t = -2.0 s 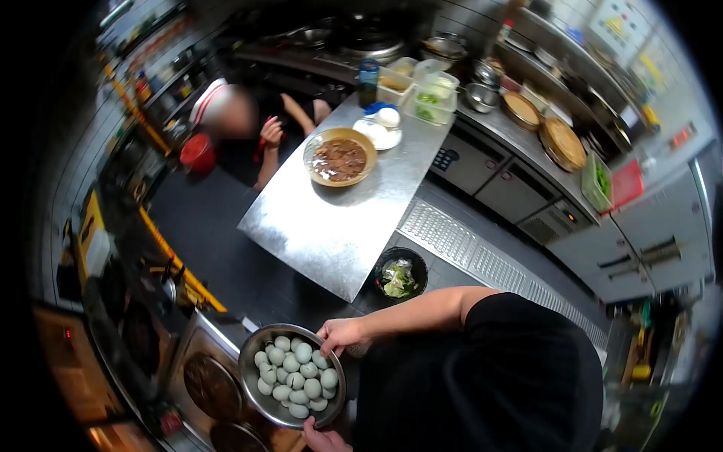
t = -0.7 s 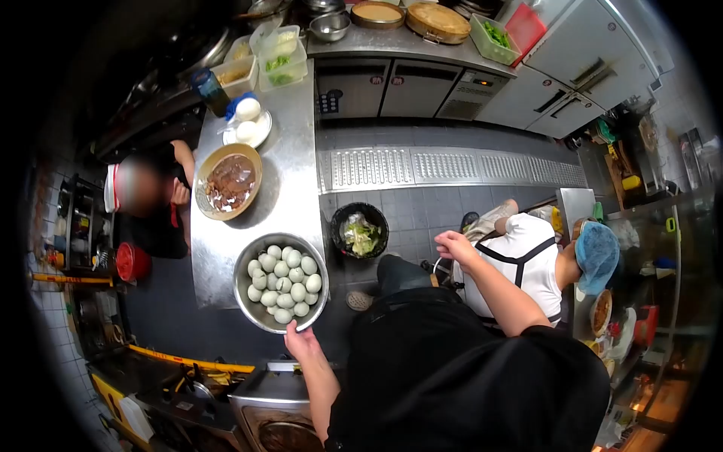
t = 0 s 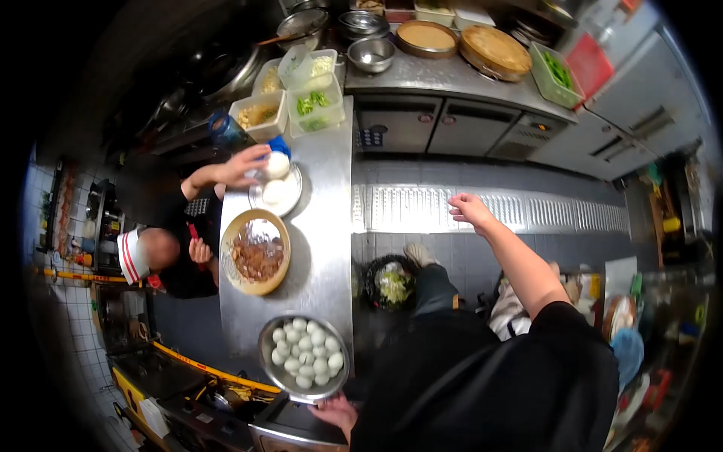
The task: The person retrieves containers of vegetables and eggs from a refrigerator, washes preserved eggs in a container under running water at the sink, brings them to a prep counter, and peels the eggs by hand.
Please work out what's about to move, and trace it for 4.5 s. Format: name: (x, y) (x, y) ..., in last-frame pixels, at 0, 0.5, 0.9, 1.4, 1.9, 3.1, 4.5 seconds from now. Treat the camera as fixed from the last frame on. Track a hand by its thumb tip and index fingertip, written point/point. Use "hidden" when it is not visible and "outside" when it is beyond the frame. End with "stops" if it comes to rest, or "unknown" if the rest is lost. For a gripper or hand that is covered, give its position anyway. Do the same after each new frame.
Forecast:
large steel bowl of pale eggs: (304, 356) (302, 358) (302, 355) (302, 353) (297, 341) outside (169, 434)
small steel bowl: (371, 54) (371, 54) (370, 56) (405, 89) (440, 216) (284, 321) (132, 350)
left hand: (307, 405)/(316, 388) (362, 376)/(381, 373) (373, 369)/(393, 368) (344, 382)/(359, 372) (320, 372)/(318, 363) outside (181, 441)/(181, 438)
right hand: (449, 199)/(449, 202) (391, 68)/(389, 75) (384, 57)/(385, 62) (425, 93)/(423, 92) (465, 225)/(460, 223) (301, 331)/(299, 323) (127, 345)/(129, 344)

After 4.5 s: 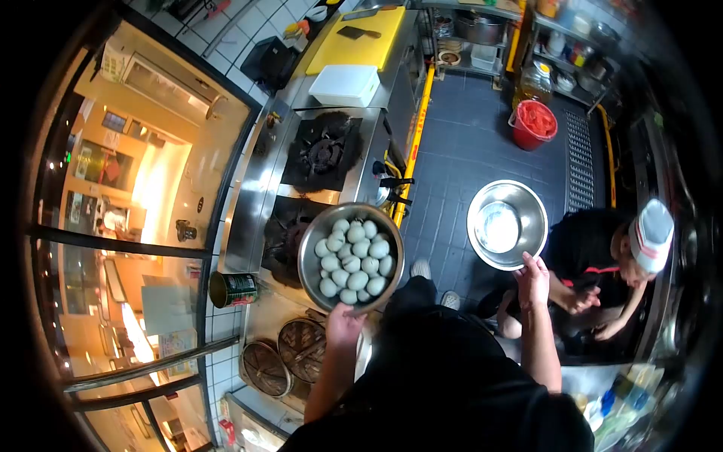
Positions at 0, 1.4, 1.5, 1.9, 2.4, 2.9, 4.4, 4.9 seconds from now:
large steel bowl of pale eggs: (351, 259) (311, 135) stops
small steel bowl: (507, 225) (414, 36) (407, 32) (375, 39) (362, 44) stops
translucent plastic lid: (345, 82) (345, 82) (345, 82) (345, 82) (345, 82) (345, 86) (347, 37) (347, 37)
bunch of dark peeled preserved eggs: hidden hidden hidden hidden hidden hidden (346, 92) (347, 72)
left hand: (350, 305)/(353, 297) (364, 101)/(366, 105) (355, 97)/(356, 101) (360, 94)/(358, 99) (360, 89)/(354, 95) (359, 87)/(351, 93) (368, 83)/(368, 85) (374, 58)/(372, 65)
right hand: (526, 255)/(526, 256) (437, 32)/(438, 33) (428, 27)/(429, 28) (393, 31)/(394, 34) (349, 38)/(344, 35) (324, 70)/(320, 70) (376, 14)/(375, 11) (388, 13)/(387, 10)

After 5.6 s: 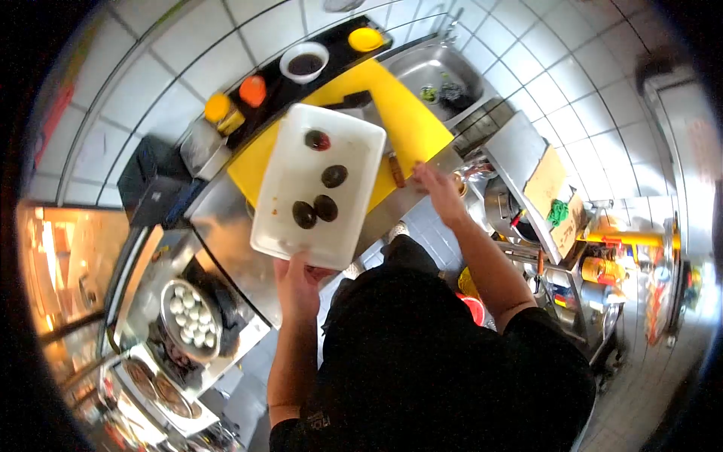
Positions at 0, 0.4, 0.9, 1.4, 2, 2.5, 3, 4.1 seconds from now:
white plastic container: (319, 186) (424, 133) (436, 83) (428, 85) (428, 85) (426, 85) (421, 83) (426, 77)
bunch of dark peeled preserved eggs: (320, 185) (430, 138) (447, 74) (428, 72) (428, 72) (420, 77) (432, 80) (428, 74)
left hand: (305, 252)/(299, 233) (413, 162)/(401, 150) (457, 128)/(442, 129) (443, 91)/(438, 103) (420, 43)/(424, 54) (426, 90)/(419, 94) (424, 85)/(419, 88) (428, 77)/(408, 81)
right hand: (419, 171)/(417, 163) (453, 154)/(455, 134) (454, 88)/(455, 85) (453, 40)/(459, 34) (434, 51)/(432, 53) (424, 77)/(422, 74) (442, 81)/(442, 84) (427, 71)/(433, 68)

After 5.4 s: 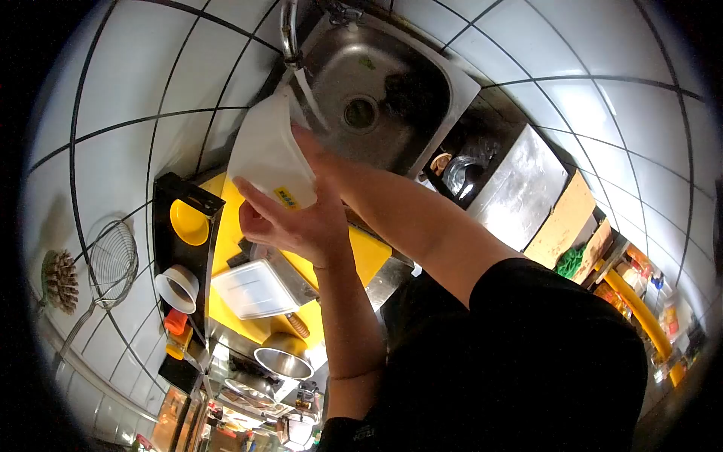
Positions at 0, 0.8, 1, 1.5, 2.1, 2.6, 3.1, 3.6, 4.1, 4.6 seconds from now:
white plastic container: (271, 153) (343, 119) (343, 119) (343, 119) (343, 116) (328, 122) (318, 132) (341, 130) (356, 148) (356, 172)
bunch of dark peeled preserved eggs: hidden hidden hidden (357, 112) (357, 112) (339, 87) hidden hidden hidden hidden
left hand: (312, 171)/(233, 181) (294, 126)/(289, 124) (306, 103)/(319, 99) (323, 93)/(329, 96) (332, 157)/(331, 160) (336, 160)/(321, 162) (350, 177)/(272, 184) (360, 186)/(284, 175) (375, 199)/(305, 176) (382, 219)/(314, 189)
right hand: (270, 120)/(259, 116) (309, 96)/(300, 100) (316, 102)/(311, 108) (353, 69)/(352, 72) (370, 23)/(364, 19) (340, 89)/(360, 75) (323, 108)/(329, 100) (336, 121)/(340, 113) (353, 140)/(355, 131) (351, 158)/(357, 143)

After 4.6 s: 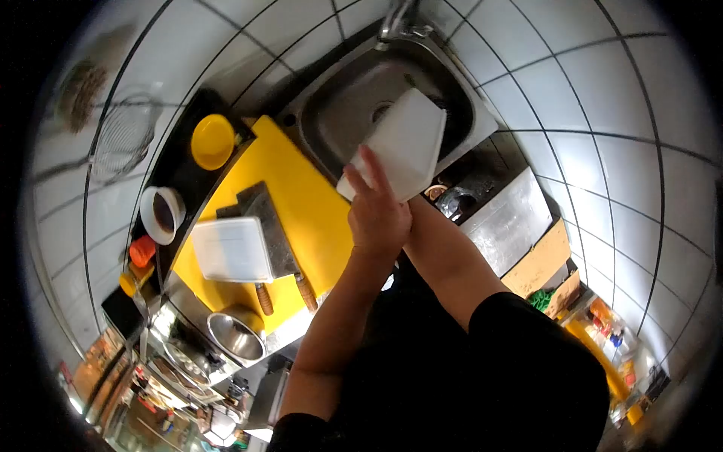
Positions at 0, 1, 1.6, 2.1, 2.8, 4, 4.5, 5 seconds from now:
small steel bowl: (237, 333) (237, 333) (237, 333) (237, 333) (232, 340) (180, 382) (221, 318) (228, 331)
white plastic container: (398, 147) (203, 392) (215, 399) (195, 399) (219, 366) (205, 361) (201, 349) (185, 327)
bunch of dark peeled preserved eggs: hidden (208, 371) (221, 363) (230, 357) (237, 337) (206, 353) (199, 335) (177, 307)
left hand: (400, 199)/(356, 149) (236, 413)/(204, 415) (227, 408)/(207, 408) (220, 419)/(199, 430) (241, 383)/(233, 381) (219, 377)/(211, 368) (218, 367)/(220, 361) (202, 348)/(205, 342)
right hand: (383, 144)/(386, 137) (222, 372)/(197, 362) (229, 366)/(217, 360) (261, 370)/(245, 361) (228, 331)/(236, 322) (180, 374)/(178, 374) (242, 315)/(247, 309) (251, 331)/(252, 326)

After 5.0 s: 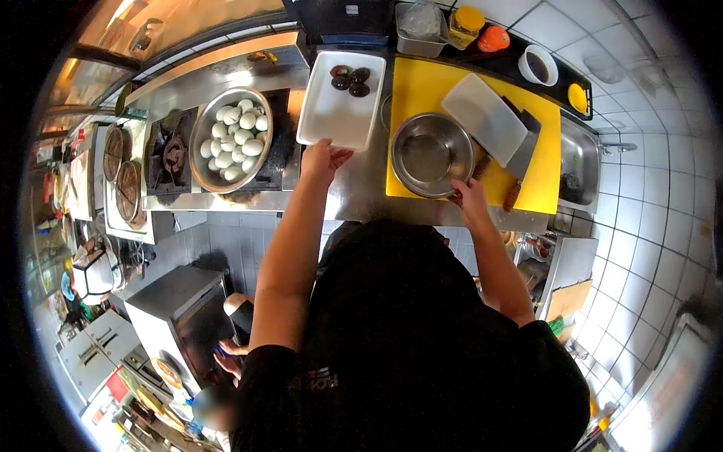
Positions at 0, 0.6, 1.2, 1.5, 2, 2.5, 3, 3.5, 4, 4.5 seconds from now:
large steel bowl of pale eggs: (230, 140) (230, 140) (230, 140) (232, 138) (245, 150) (252, 154) stops
small steel bowl: (433, 155) (453, 175) (394, 175) (342, 176) (335, 173) stops
bunch of dark peeled preserved eggs: (351, 80) (355, 94) (331, 75) stops
pale green cracked egg: hidden hidden hidden hidden (232, 158) (232, 158) (236, 151) (240, 144) (245, 137) (303, 167)
left hand: (328, 138)/(335, 138) (308, 143)/(313, 145) (310, 142)/(308, 142) (229, 187)/(215, 190) (232, 195)/(232, 192) (222, 203)/(215, 200) (247, 140)/(252, 122) (248, 139)/(249, 121) (251, 144)/(244, 128) (300, 186)/(294, 157)
right hand: (455, 179)/(451, 177) (478, 191)/(475, 191) (426, 189)/(427, 192) (375, 188)/(382, 191) (374, 186)/(386, 182) (373, 182)/(393, 169) (361, 168)/(375, 147) (364, 166)/(375, 147) (321, 151)/(323, 132) (307, 165)/(306, 155)

